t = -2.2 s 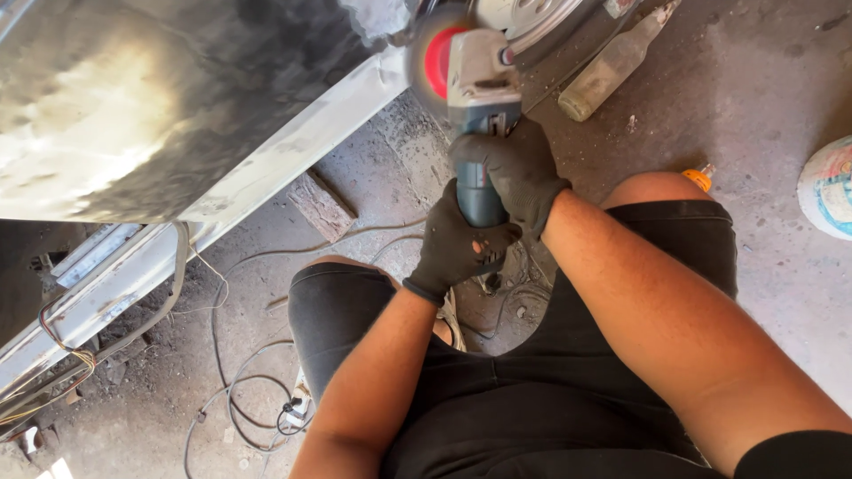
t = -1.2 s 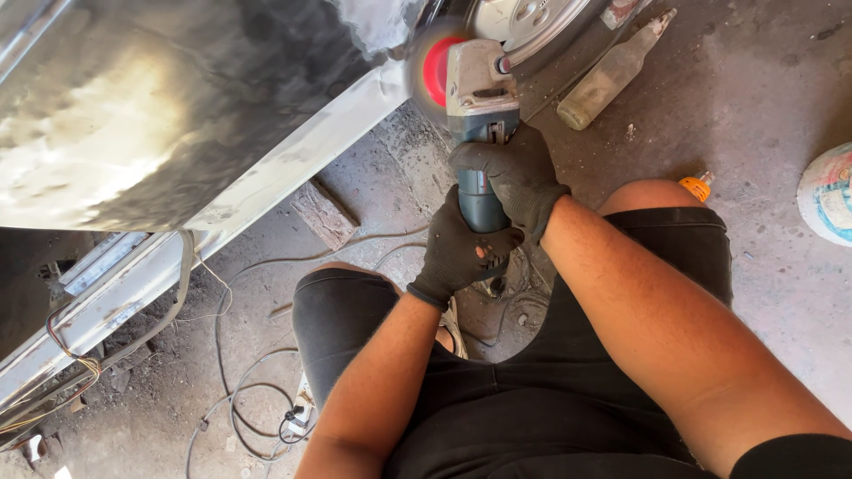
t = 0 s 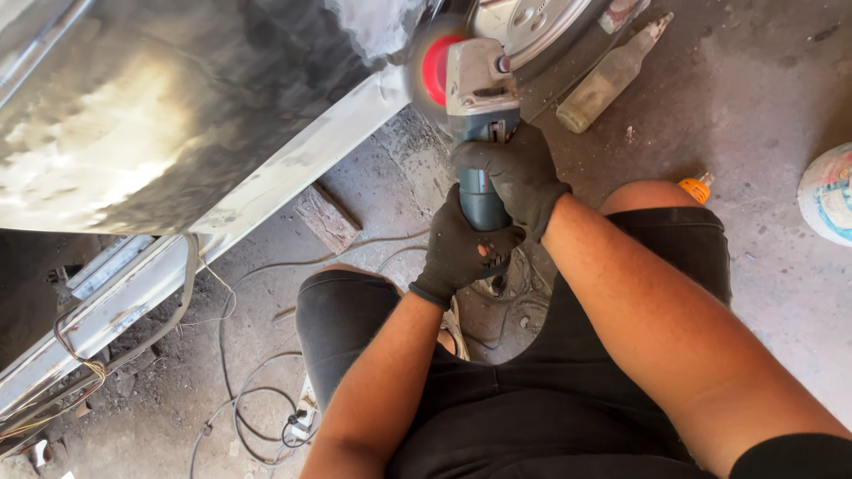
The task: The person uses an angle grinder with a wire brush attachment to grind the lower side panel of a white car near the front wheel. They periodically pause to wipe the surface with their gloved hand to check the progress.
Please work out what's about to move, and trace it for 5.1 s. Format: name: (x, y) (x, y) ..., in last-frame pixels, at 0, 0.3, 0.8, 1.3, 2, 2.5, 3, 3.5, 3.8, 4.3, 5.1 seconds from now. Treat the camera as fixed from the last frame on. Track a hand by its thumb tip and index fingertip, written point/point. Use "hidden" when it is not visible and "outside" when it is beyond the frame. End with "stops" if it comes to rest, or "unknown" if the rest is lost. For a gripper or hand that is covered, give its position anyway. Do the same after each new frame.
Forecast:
angle grinder with red wire brush: (481, 118) (486, 114) (484, 134) (455, 168) (443, 130) (443, 124) (443, 122) (446, 125) (447, 128) (438, 130) (438, 134)
left hand: (521, 231)/(487, 195) (519, 233)/(489, 195) (530, 244)/(491, 207) (513, 259)/(496, 230) (478, 228)/(449, 205) (465, 225)/(445, 202) (463, 219)/(442, 197) (464, 216)/(437, 195) (471, 218)/(441, 193) (462, 219)/(432, 196) (462, 224)/(435, 201)
right hand: (456, 156)/(461, 143) (460, 149)/(469, 143) (455, 167)/(465, 151) (442, 218)/(447, 175) (427, 172)/(438, 135) (437, 160)/(433, 130) (435, 160)/(438, 126) (421, 167)/(437, 128) (418, 170)/(446, 127) (420, 163)/(437, 130) (412, 175)/(433, 139)

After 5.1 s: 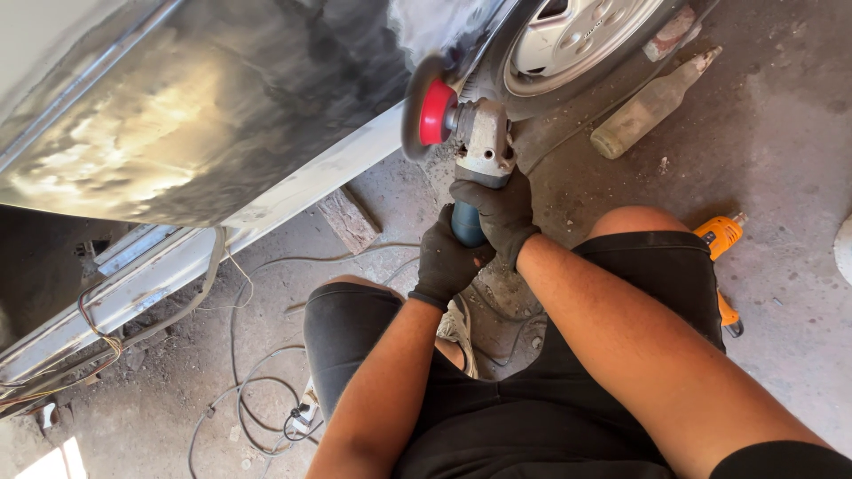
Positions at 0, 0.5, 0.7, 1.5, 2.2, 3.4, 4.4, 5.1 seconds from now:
right hand: (449, 189)/(472, 154) (466, 191)/(481, 155) (453, 192)/(480, 157) (460, 184)/(470, 153) (457, 187)/(469, 155) (456, 192)/(473, 157) (449, 200)/(469, 162) (454, 200)/(472, 162)

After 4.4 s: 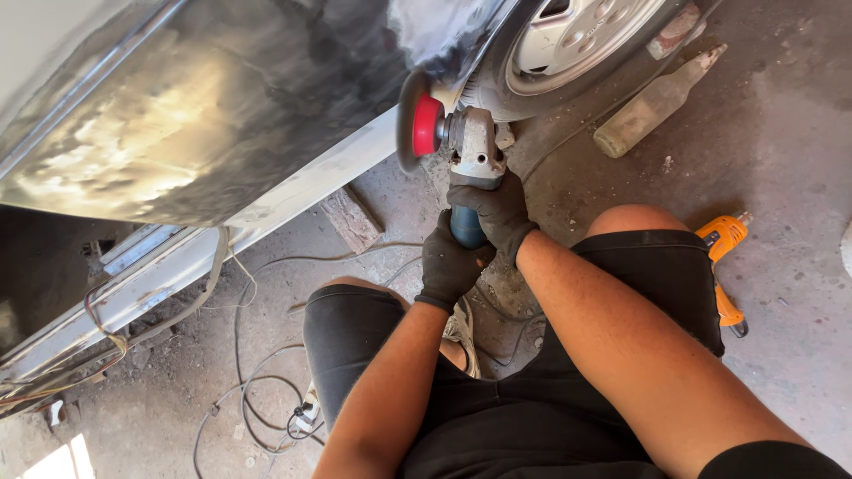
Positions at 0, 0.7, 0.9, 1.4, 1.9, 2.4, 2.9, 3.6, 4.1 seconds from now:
angle grinder with red wire brush: (473, 157) (482, 154) (473, 155) (486, 149) (474, 148) (491, 144) (476, 150) (483, 157) (485, 154)
left hand: (488, 244)/(464, 220) (496, 241)/(474, 217) (493, 242)/(468, 218) (498, 236)/(474, 213) (497, 232)/(470, 210) (504, 228)/(478, 207) (499, 229)/(471, 209) (504, 242)/(480, 223) (501, 244)/(477, 221)
right hand: (452, 198)/(472, 160) (457, 198)/(475, 159) (452, 198)/(464, 163) (458, 192)/(472, 160) (453, 189)/(465, 153) (461, 184)/(480, 141) (451, 191)/(469, 145) (458, 199)/(480, 157) (461, 191)/(477, 158)

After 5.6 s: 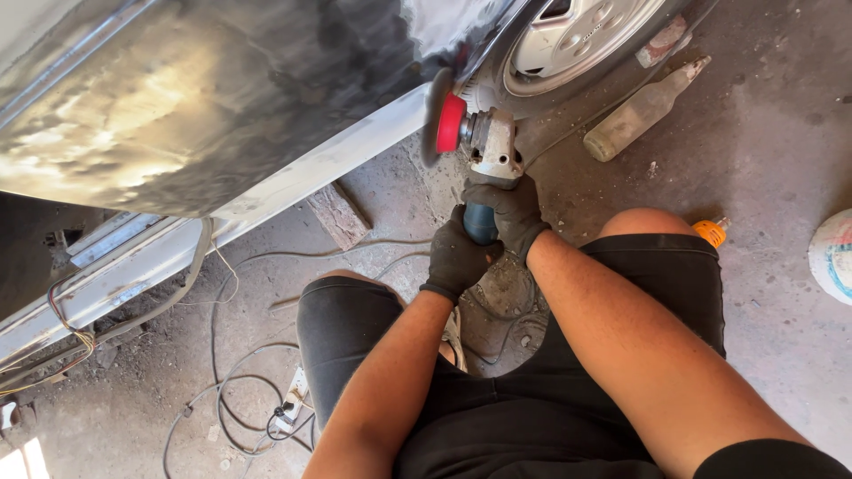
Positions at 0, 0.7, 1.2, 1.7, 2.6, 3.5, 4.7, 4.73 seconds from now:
angle grinder with red wire brush: (491, 157) (489, 181) (487, 161) (494, 181) (481, 139) stops
left hand: (498, 245)/(475, 220) (527, 275)/(498, 250) (506, 266)/(483, 237) (524, 303)/(503, 252) (498, 229)/(467, 205) (497, 233)/(464, 203) stops
right hand: (463, 199)/(479, 159) (467, 209)/(489, 185) (470, 184)/(482, 161) (467, 243)/(473, 222) (460, 180)/(474, 155) (454, 185)/(473, 157) (463, 176)/(484, 142) (461, 179)/(480, 144)

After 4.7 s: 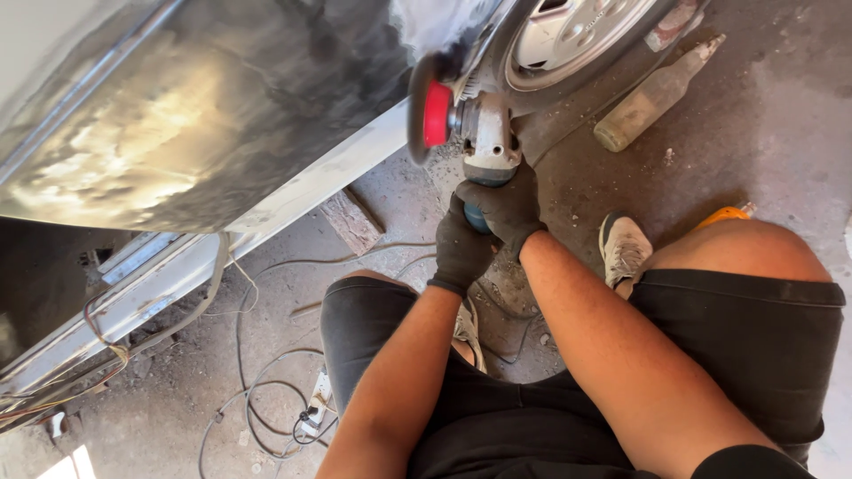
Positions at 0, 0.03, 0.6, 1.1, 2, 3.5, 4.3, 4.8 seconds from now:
angle grinder with red wire brush: (486, 142) (484, 144) (494, 142) (481, 138) (493, 134) (481, 133) (492, 135) (500, 131)
left hand: (499, 233)/(470, 202) (499, 233)/(468, 203) (509, 230)/(479, 201) (498, 231)/(467, 197) (504, 224)/(478, 191) (498, 221)/(466, 191) (508, 226)/(478, 193) (511, 228)/(489, 192)
right hand: (462, 184)/(481, 149) (460, 187)/(477, 151) (469, 180)/(490, 145) (452, 180)/(470, 148) (468, 173)/(488, 135) (453, 168)/(474, 129) (468, 173)/(485, 145) (477, 168)/(496, 136)

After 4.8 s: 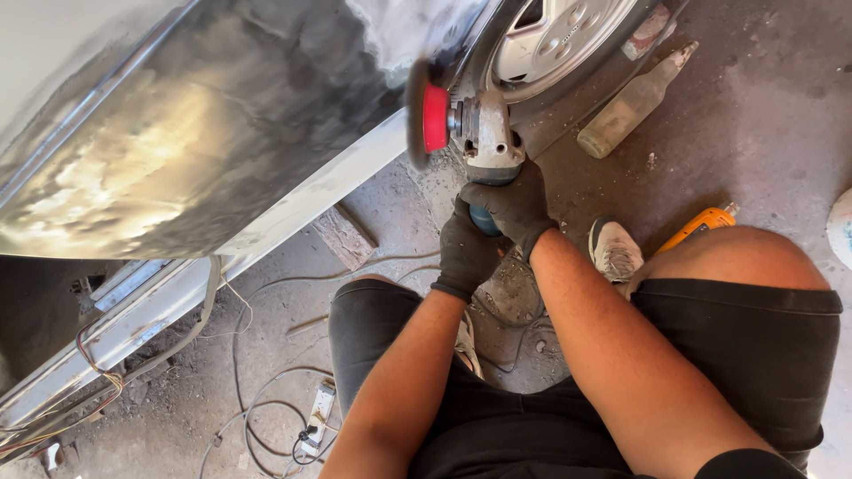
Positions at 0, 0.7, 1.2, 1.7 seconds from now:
angle grinder with red wire brush: (486, 145) (454, 172) (475, 197) (485, 194)
left hand: (501, 239)/(478, 204) (498, 250)/(463, 222) (545, 288)/(515, 248) (556, 286)/(528, 238)
right hand: (464, 182)/(482, 150) (435, 214)/(448, 168) (454, 255)/(456, 222) (467, 245)/(479, 210)

